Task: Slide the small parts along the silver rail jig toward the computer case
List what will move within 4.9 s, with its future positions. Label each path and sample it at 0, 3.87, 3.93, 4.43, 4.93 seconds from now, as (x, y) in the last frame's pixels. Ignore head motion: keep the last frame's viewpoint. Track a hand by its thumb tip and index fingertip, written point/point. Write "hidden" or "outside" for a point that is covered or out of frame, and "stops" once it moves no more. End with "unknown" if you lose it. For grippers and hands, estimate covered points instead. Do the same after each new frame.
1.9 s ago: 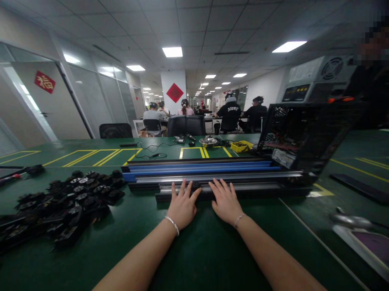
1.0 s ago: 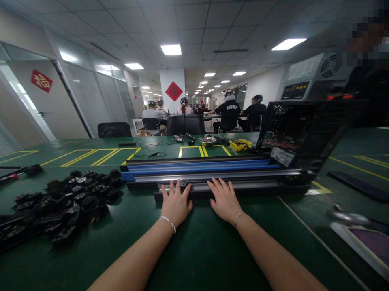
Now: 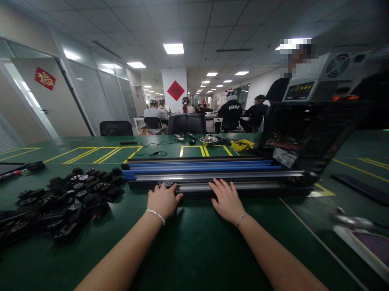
left hand: (181, 194)/(175, 185) (187, 200)/(186, 185) stops

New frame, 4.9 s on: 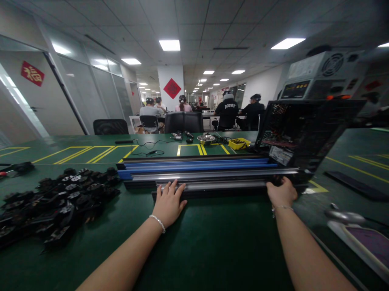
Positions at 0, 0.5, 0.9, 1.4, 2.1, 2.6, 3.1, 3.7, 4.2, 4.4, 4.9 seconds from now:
small black plastic part: (277, 181) (276, 181) (275, 181) (272, 181) (267, 179) (263, 180) (258, 181) (252, 180) (248, 180) (246, 180) (242, 181)
right hand: (269, 182)/(279, 177) (269, 182)/(278, 177) (268, 182)/(276, 177) (267, 182)/(275, 177) (260, 180)/(272, 174) (256, 180)/(268, 174) (251, 181)/(262, 173) (248, 181)/(256, 172) (244, 181)/(251, 172) (242, 181)/(248, 173) (238, 182)/(244, 173)

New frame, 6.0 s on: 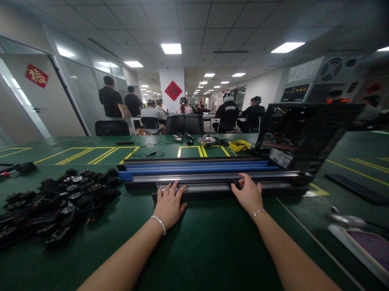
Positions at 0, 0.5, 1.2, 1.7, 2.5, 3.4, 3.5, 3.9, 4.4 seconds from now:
small black plastic part: (238, 184) (236, 184) (234, 184) (231, 184) (220, 184) (209, 186) (208, 186) (206, 186) (200, 185)
right hand: (234, 184)/(238, 176) (232, 184)/(236, 176) (230, 185)/(233, 177) (228, 186)/(230, 177) (223, 190)/(221, 180) (217, 195)/(212, 183) (217, 196)/(211, 183) (218, 198)/(209, 182) (216, 202)/(205, 182)

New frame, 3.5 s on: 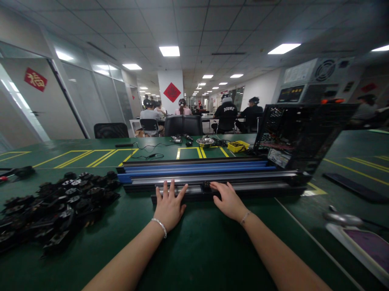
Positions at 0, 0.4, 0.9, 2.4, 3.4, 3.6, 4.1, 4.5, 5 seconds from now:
small black plastic part: (207, 187) (205, 187) (199, 186) (194, 187) (183, 187) (180, 187) (172, 188) (165, 187) (158, 188)
left hand: (185, 205)/(186, 185) (187, 205)/(197, 191) (189, 205)/(201, 192) (190, 203)/(201, 190) (187, 201)/(192, 190) (185, 200)/(189, 190) (181, 200)/(181, 190) (176, 201)/(173, 193) (172, 201)/(168, 194)
right hand: (216, 197)/(210, 184) (216, 199)/(208, 183) (214, 203)/(204, 183) (209, 207)/(198, 186) (216, 200)/(208, 185) stops

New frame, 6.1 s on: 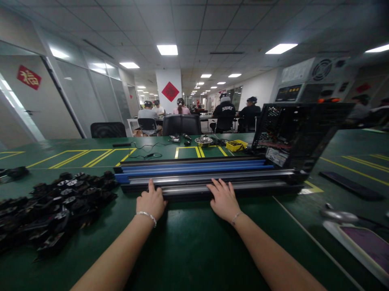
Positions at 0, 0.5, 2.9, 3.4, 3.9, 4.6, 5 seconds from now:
small black plastic part: (152, 190) (150, 191) (110, 207) stops
small black plastic part: hidden hidden hidden hidden (284, 180) (279, 181) (276, 180)
left hand: (165, 201)/(159, 194) (162, 202)/(158, 196) (179, 203)/(180, 192) stops

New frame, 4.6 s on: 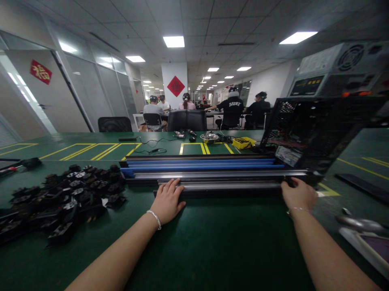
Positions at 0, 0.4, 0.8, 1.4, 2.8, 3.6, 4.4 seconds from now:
small black plastic part: (291, 182) (287, 181) (285, 180) (280, 181) (269, 180) (263, 180) (253, 180)
right hand: (286, 182)/(291, 179) (282, 181)/(287, 180) (278, 181)/(287, 179) (274, 181)/(281, 179) (263, 181)/(271, 182) (256, 181)/(264, 183) (247, 182)/(255, 182)

